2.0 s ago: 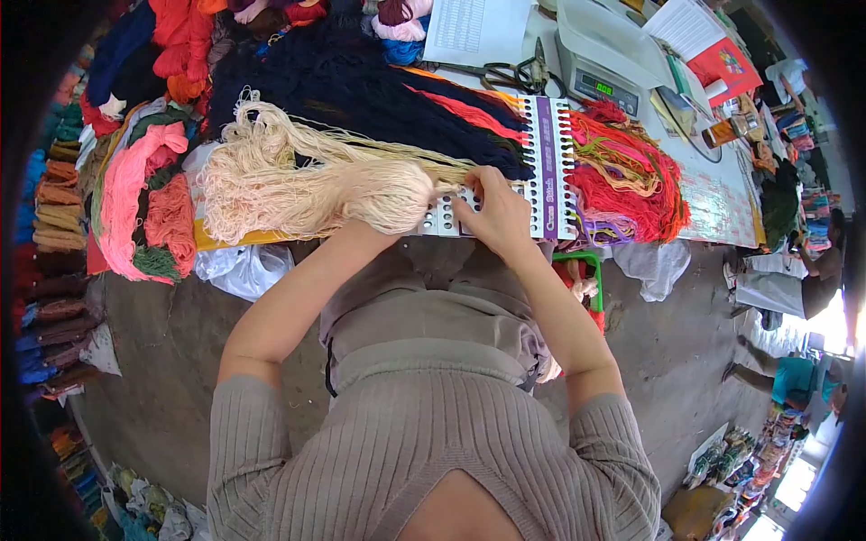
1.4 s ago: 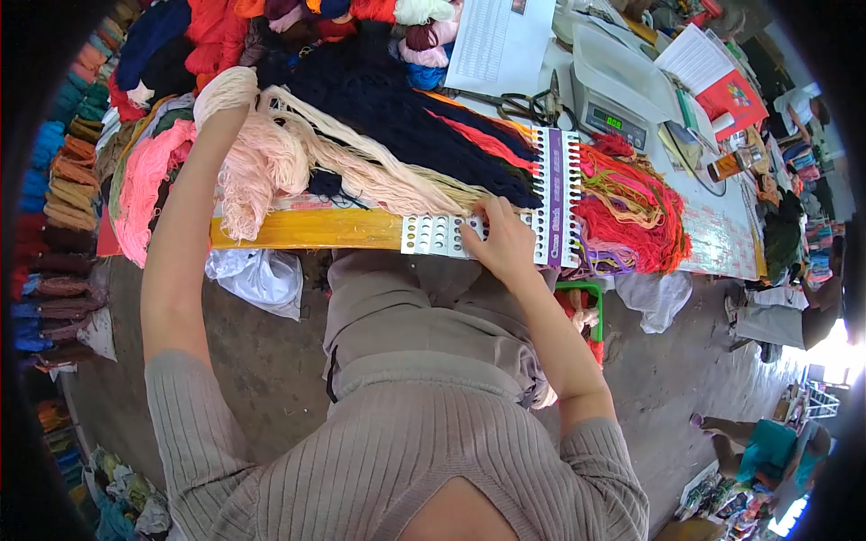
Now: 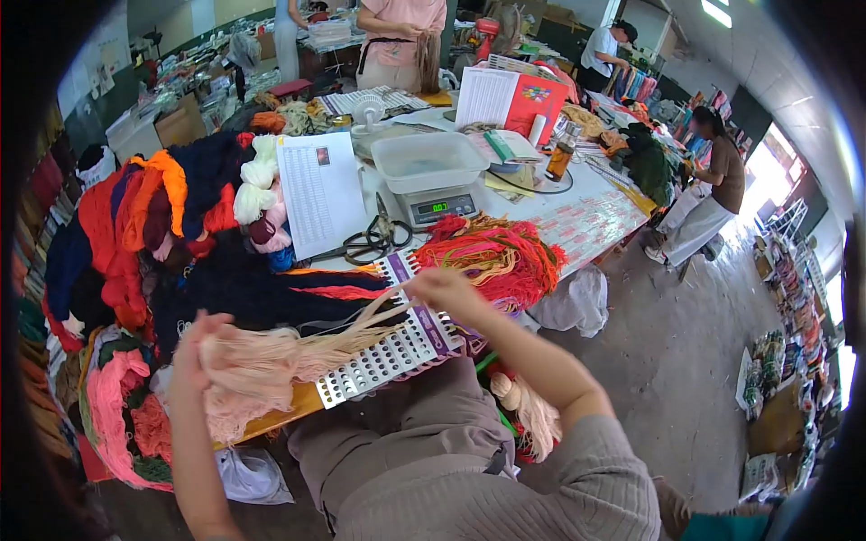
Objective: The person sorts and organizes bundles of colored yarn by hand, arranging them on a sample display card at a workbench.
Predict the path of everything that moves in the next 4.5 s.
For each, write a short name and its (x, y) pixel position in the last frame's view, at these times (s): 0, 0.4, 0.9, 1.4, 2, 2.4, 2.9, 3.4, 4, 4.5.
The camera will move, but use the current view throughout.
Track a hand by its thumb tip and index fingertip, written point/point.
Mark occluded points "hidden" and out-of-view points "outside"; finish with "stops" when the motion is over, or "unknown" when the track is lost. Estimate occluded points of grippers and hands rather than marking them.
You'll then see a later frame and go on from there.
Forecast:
large cream yarn bundle: (246, 365) (161, 360) (237, 358) (230, 374) (230, 377) (274, 385) (267, 381) (266, 388) (249, 372) (257, 369)
thin cream yarn length: (359, 322) (438, 278) (294, 320) (369, 237) (451, 268) (474, 295) (471, 295) (460, 303) (446, 311) (460, 309)
left hand: (195, 309)/(220, 317) (50, 322)/(51, 298) (259, 334)/(271, 319) (211, 341)/(216, 347) (242, 328)/(255, 321) (348, 355)/(363, 361) (367, 349)/(369, 352) (343, 355)/(353, 362) (299, 349)/(316, 341) (324, 348)/(333, 330)
right hand: (414, 284)/(410, 294) (565, 192)/(561, 202) (253, 296)/(254, 271) (550, 111)/(537, 120) (440, 249)/(436, 251) (381, 345)/(382, 344) (377, 347)/(379, 345) (374, 350)/(377, 340) (375, 349)/(375, 337) (381, 345)/(381, 332)

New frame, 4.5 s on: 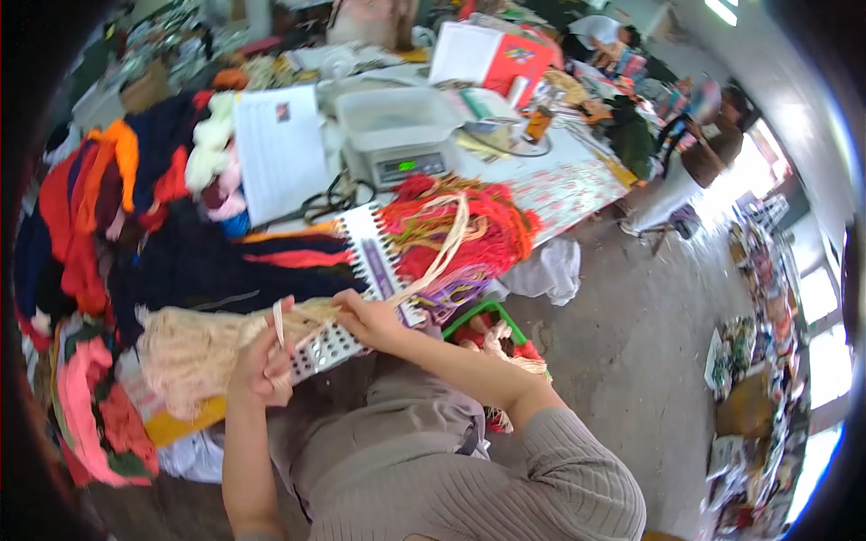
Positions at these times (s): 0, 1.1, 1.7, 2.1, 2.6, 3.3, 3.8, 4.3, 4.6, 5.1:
large cream yarn bundle: (210, 352) (199, 352) (243, 355) (204, 362) (236, 356) (141, 342) (202, 355) (210, 367) (204, 355) (140, 351)
thin cream yarn length: (426, 277) (290, 321) (331, 316) (280, 327) (306, 321) (210, 306) hidden hidden hidden hidden
thin cream yarn length: hidden hidden hidden hidden hidden hidden hidden (296, 325) (298, 323) (350, 266)
left hand: (278, 324)/(288, 303) (239, 321)/(252, 329) (319, 330)/(313, 329) (252, 338)/(246, 315) (294, 340)/(294, 333) (111, 283)/(111, 288) (239, 287)/(282, 276) (268, 306)/(303, 280) (250, 296)/(284, 273) (41, 310)/(44, 290)
right hand: (341, 317)/(340, 303) (330, 329)/(332, 317) (353, 308)/(356, 301) (327, 334)/(330, 312) (330, 333)/(331, 310) (331, 334)/(334, 314) (330, 318)/(329, 309) (301, 333)/(297, 338) (314, 324)/(312, 336) (528, 173)/(522, 179)

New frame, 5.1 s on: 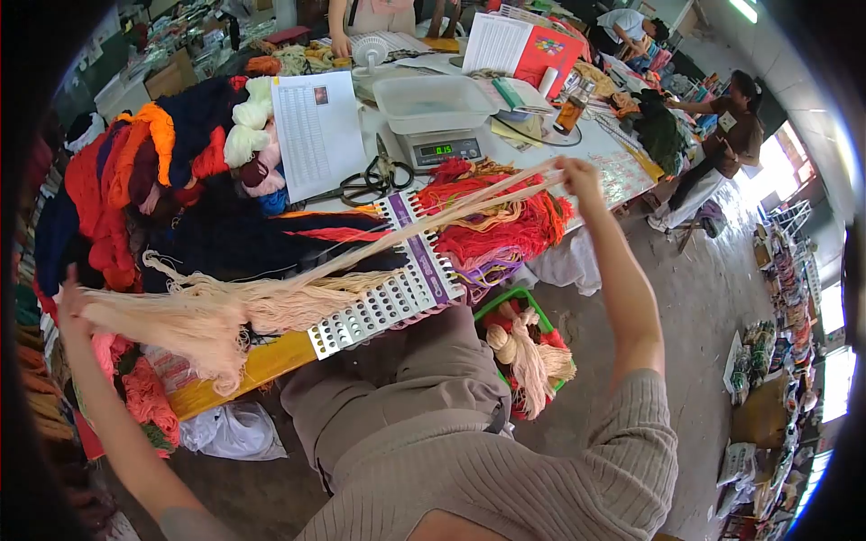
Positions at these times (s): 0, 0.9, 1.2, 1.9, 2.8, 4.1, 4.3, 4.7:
large cream yarn bundle: (169, 325) (224, 327) (229, 325) (228, 326) (279, 328) (270, 320) (256, 315) (292, 305)
thin cream yarn length: (392, 239) (329, 195) (444, 180) (477, 245) (479, 245) (470, 249) (459, 259) (464, 257)
left hand: (66, 284)/(70, 265) (245, 295)/(260, 302) (216, 291)/(237, 288) (273, 283)/(291, 281) (349, 295)/(364, 297) (344, 283)/(349, 293) (321, 275)/(333, 265) (369, 283)/(366, 281)
right hand: (562, 160)/(556, 165) (515, 57)/(493, 45) (625, 101)/(624, 112) (396, 284)/(393, 275) (384, 284)/(386, 282) (380, 289)/(384, 279) (386, 288)/(387, 277) (384, 292)/(380, 281)

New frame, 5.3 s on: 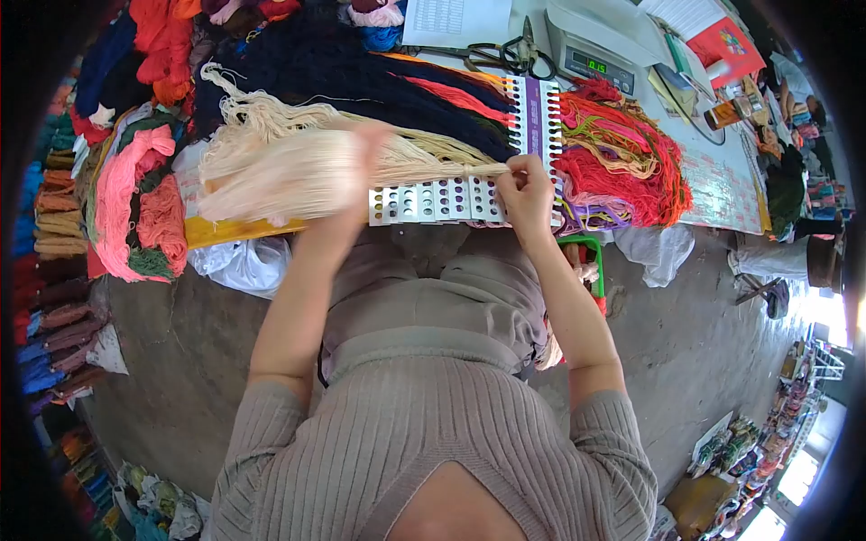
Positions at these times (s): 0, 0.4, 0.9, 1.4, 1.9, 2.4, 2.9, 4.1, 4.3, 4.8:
large cream yarn bundle: (300, 176) (303, 167) (349, 175) (257, 122) (258, 153) (291, 165) (218, 153) (285, 151) (264, 153) (300, 130)
thin cream yarn length: (433, 172) (416, 154) (456, 170) (358, 106) hidden hidden hidden hidden hidden hidden
thin cream yarn length: hidden hidden hidden hidden hidden (439, 151) (529, 171) (535, 93) (595, 147) (472, 23)
left hand: (372, 143)/(373, 137) (385, 160)/(387, 149) (440, 181)/(437, 173) (269, 75)/(258, 74) (366, 84)/(424, 105) (403, 81)/(472, 108) (103, 114)/(118, 94) (242, 84)/(260, 79) (214, 73)/(241, 44) (362, 88)/(380, 102)
right hand: (502, 175)/(507, 170) (472, 186)/(487, 168) (475, 184)/(483, 166) (471, 185)/(479, 169) (474, 171)/(479, 160) (461, 158)/(449, 173) (727, 176)/(716, 179) (750, 154)/(742, 162) (754, 143)/(744, 146) unknown

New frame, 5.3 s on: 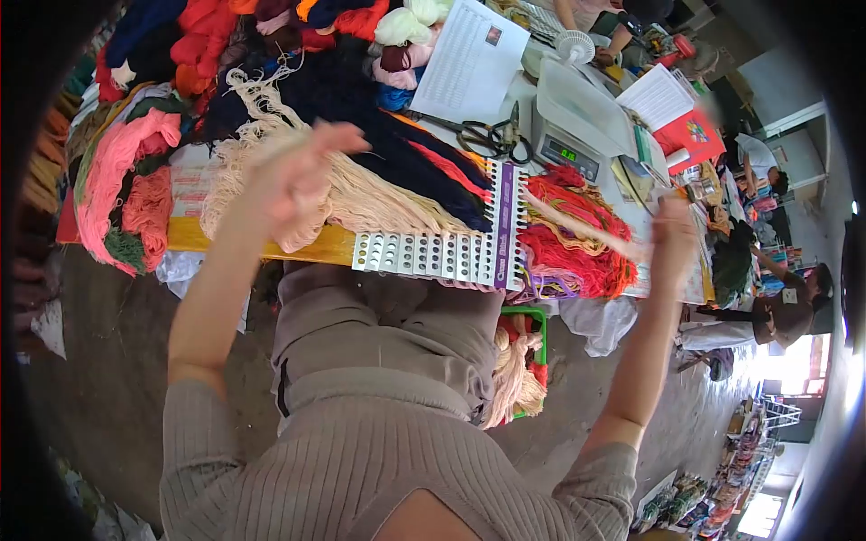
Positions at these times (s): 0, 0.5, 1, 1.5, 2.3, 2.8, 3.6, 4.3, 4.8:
large cream yarn bundle: (264, 183) (301, 198) (327, 214) (318, 208) (316, 194) (370, 202) (366, 217) (358, 220) (322, 190)
white perforated sample card: (422, 256) (427, 255) (459, 261) (457, 268) (435, 256) (441, 268) (456, 261) (425, 256) (425, 256)
thin cream yarn length: (589, 230) (595, 267) (594, 269) (597, 270) (568, 263) (568, 268) (479, 241) (455, 233) (424, 196)
left hand: (325, 138)/(349, 135) (390, 151)/(395, 159) (446, 229)/(455, 241) (463, 241)/(467, 245) (436, 191)/(442, 210) (489, 239)/(482, 237) (451, 229)/(447, 226) (430, 249)/(433, 240) (385, 176)/(381, 173)
right hand: (668, 209)/(660, 203) (476, 243)/(475, 241) (476, 243)/(477, 241) (474, 242)/(473, 242) (470, 240)/(477, 235) (480, 248)/(481, 237) (494, 245)/(501, 245) (462, 255)/(474, 239) (463, 253)/(471, 237)

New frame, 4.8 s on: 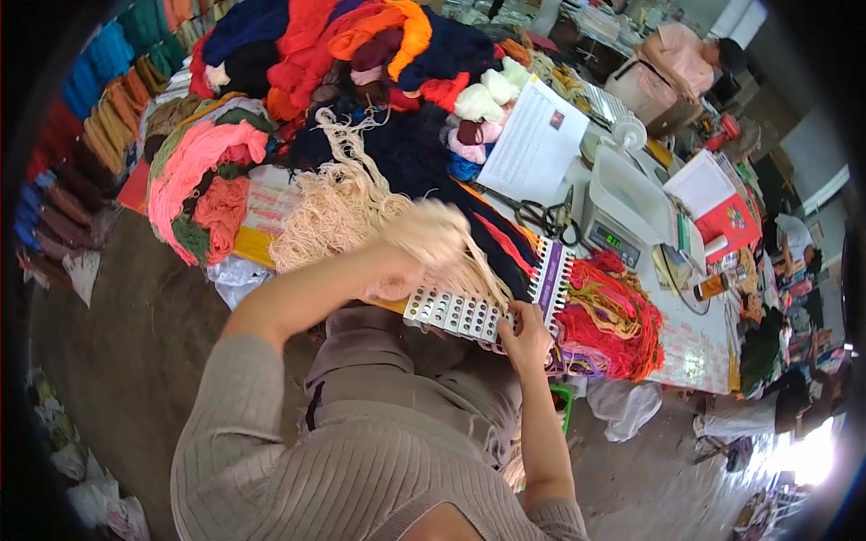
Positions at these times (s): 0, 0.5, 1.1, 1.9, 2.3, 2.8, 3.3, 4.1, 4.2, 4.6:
large cream yarn bundle: (392, 241) (358, 187) (403, 251) (279, 179) (401, 217) (382, 232) (397, 232) (448, 226) (456, 217) (452, 226)
thin cream yarn length: (480, 264) (440, 242) hidden hidden hidden hidden hidden hidden hidden hidden
thin cream yarn length: hidden hidden (485, 279) (547, 320) (547, 294) (562, 257) (584, 269) (548, 268) (563, 283) (576, 242)
left hand: (449, 240)/(447, 237) (430, 166)/(425, 176) (496, 235)/(524, 265) (240, 47)/(255, 39) (481, 234)/(512, 209) (425, 227)/(419, 235) (422, 200)/(417, 202) (548, 251)/(546, 255) (531, 237)/(519, 249) (515, 249)/(508, 272)
right hand: (505, 320)/(515, 308) (508, 318)/(516, 309) (496, 287)/(483, 291) (703, 336)/(695, 334) (542, 240)/(547, 233) (685, 277)/(677, 287) (707, 309)/(698, 318) (570, 251)/(573, 253) (573, 260)/(576, 257) (660, 236)/(651, 231)

